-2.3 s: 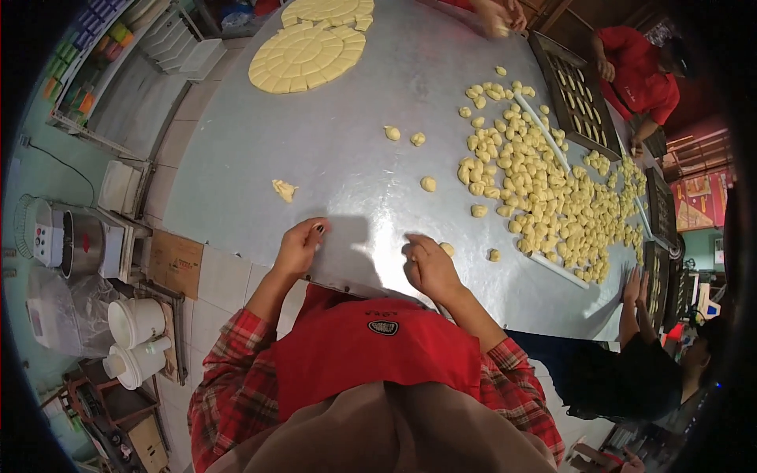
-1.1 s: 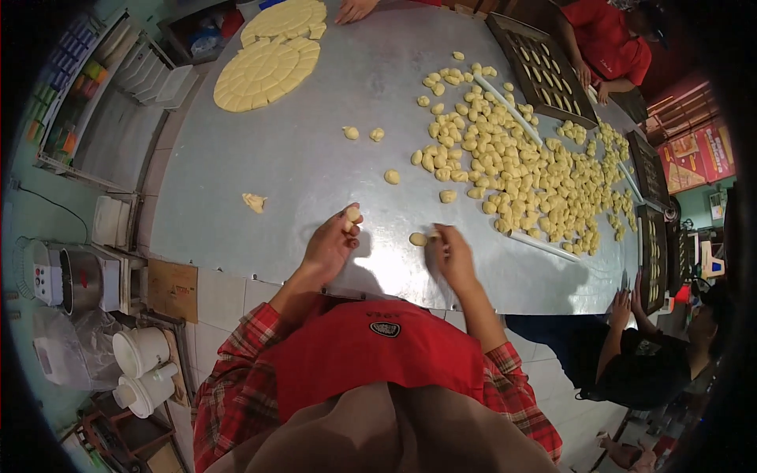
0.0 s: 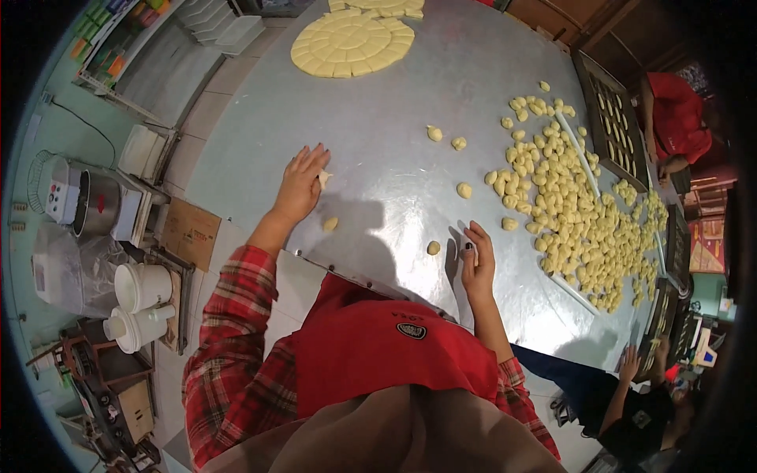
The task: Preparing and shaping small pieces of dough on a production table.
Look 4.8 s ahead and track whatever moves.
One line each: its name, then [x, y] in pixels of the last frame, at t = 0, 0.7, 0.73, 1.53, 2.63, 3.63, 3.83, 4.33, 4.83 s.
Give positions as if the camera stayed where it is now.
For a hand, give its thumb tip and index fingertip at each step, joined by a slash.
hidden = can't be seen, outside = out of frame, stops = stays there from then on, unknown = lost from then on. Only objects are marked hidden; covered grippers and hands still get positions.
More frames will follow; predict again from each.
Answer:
irregular dough piece: [323, 179] [324, 182] [322, 182] [295, 163] [320, 164] [413, 285] [350, 215] [330, 198] [331, 196]
left hand: [321, 178]/[328, 160] [325, 183]/[337, 187] [324, 183]/[335, 188] [299, 167]/[303, 155] [317, 162]/[329, 162] [401, 268]/[394, 276] [350, 215]/[353, 215] [334, 207]/[330, 187] [328, 204]/[328, 188]
right hand: [468, 252]/[464, 233] [333, 195]/[328, 176] [332, 195]/[328, 178] [372, 227]/[374, 218] [359, 206]/[366, 181] [420, 294]/[413, 290] [448, 264]/[445, 253] [433, 226]/[436, 210] [414, 201]/[421, 175]

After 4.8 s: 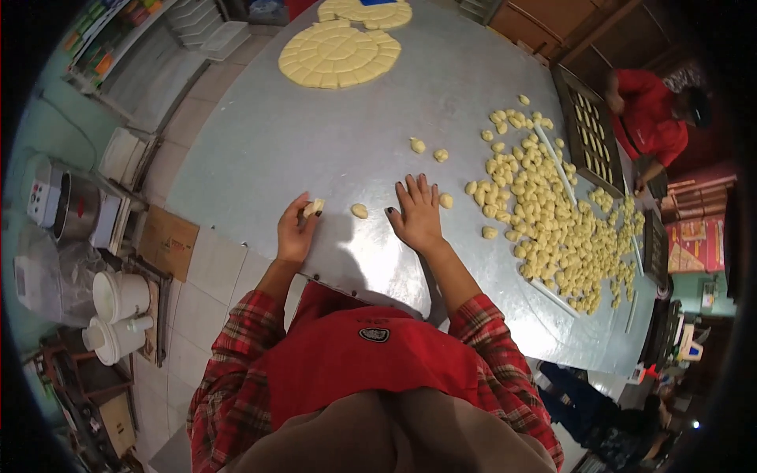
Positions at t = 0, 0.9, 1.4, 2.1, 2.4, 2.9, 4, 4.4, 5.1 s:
irregular dough piece: [313, 207] [384, 278] [356, 257] [318, 229] [304, 218] [298, 220] [358, 211] [287, 212] [359, 261]
small oval dough piece: hidden [429, 227] [429, 227] [429, 227] [429, 227] [429, 227] [371, 225] hidden hidden
left hand: [310, 215]/[310, 199] [366, 270]/[369, 272] [319, 215]/[317, 190] [315, 217]/[319, 200] [309, 217]/[311, 198] [304, 224]/[303, 208] [348, 227]/[346, 199] [282, 209]/[288, 197] [365, 262]/[369, 267]
right hand: [395, 211]/[401, 185] [393, 283]/[392, 278] [392, 201]/[398, 177] [390, 236]/[387, 214] [400, 214]/[403, 192] [425, 212]/[426, 191] [379, 225]/[374, 203] [327, 242]/[318, 228] [379, 273]/[377, 268]

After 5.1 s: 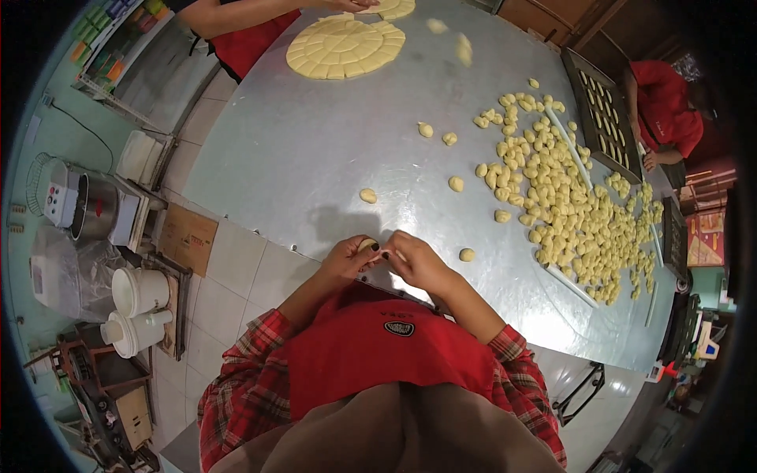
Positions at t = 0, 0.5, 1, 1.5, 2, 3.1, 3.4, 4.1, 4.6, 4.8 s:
small dough ball: [467, 254] [467, 254] [467, 254] [467, 254] [467, 254] [467, 254] [467, 254] [467, 254] [467, 254] [476, 267]
small dough ball: [368, 195] [368, 195] [368, 195] [328, 218] [360, 188] [360, 188] [360, 188] [360, 188] [360, 188] [368, 186]
small oval dough piece: hidden hidden hidden [429, 235] [413, 227] [399, 240] hidden hidden hidden hidden
left hand: [374, 246]/[379, 251] [349, 202]/[344, 174] [367, 198]/[375, 187] [333, 224]/[343, 211] [402, 231]/[422, 204] [380, 210]/[385, 216] [320, 196]/[324, 181] [348, 185]/[358, 165] [348, 199]/[357, 182] [373, 192]/[379, 183]
right hand: [388, 256]/[385, 252] [406, 215]/[407, 191] [414, 211]/[419, 186] [418, 255]/[417, 241] [420, 229]/[413, 230] [388, 238]/[388, 236] [428, 247]/[425, 243] [391, 224]/[398, 199] [428, 268]/[433, 254] [463, 260]/[471, 253]

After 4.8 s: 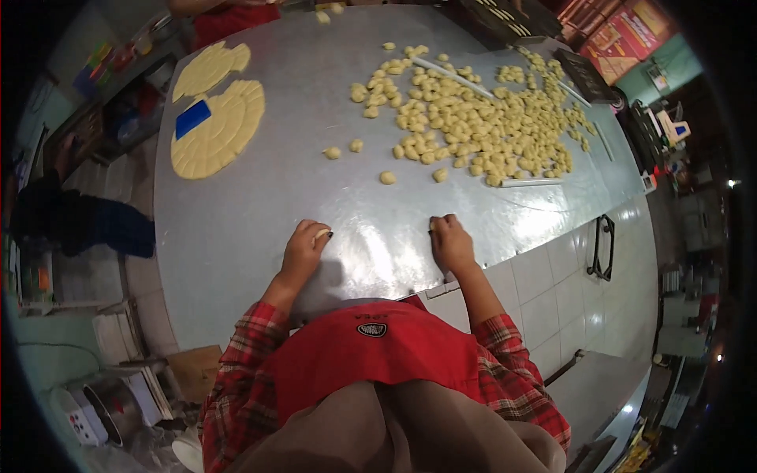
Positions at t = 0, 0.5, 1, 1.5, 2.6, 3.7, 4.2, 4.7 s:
small dough ball: [449, 230] [481, 240] hidden hidden hidden hidden hidden hidden
small dough ball: [322, 233] [435, 201] [483, 179] hidden hidden hidden hidden hidden
cut dough chunk: hidden hidden hidden hidden [231, 160] [281, 249] [314, 260] hidden
left hand: [328, 233]/[326, 223] [428, 197]/[434, 196] [465, 180]/[474, 177] [484, 215]/[477, 202] [233, 151]/[227, 167] [269, 253]/[273, 234] [317, 259]/[319, 271] [301, 273]/[293, 251]
right hand: [434, 231]/[436, 221] [472, 226]/[463, 225] [517, 125]/[515, 103] [527, 99]/[526, 81] [461, 228]/[456, 208] [435, 223]/[429, 206] [320, 268]/[311, 252] [400, 264]/[385, 243]

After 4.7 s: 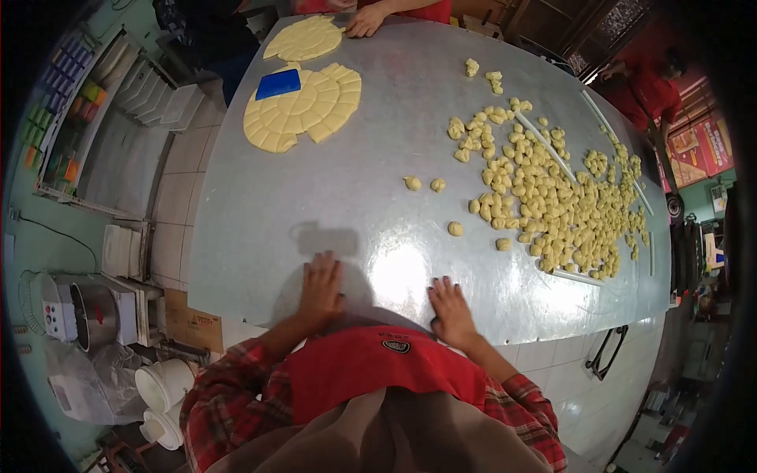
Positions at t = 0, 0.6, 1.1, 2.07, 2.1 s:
left hand: [336, 282]/[337, 258] [359, 274]/[364, 249] [327, 126]/[312, 127] [365, 292]/[369, 303] [366, 293]/[369, 304]
right hand: [433, 309]/[428, 284] [448, 296]/[444, 281] [437, 290]/[439, 270] [372, 305]/[369, 286] [375, 305]/[373, 289]

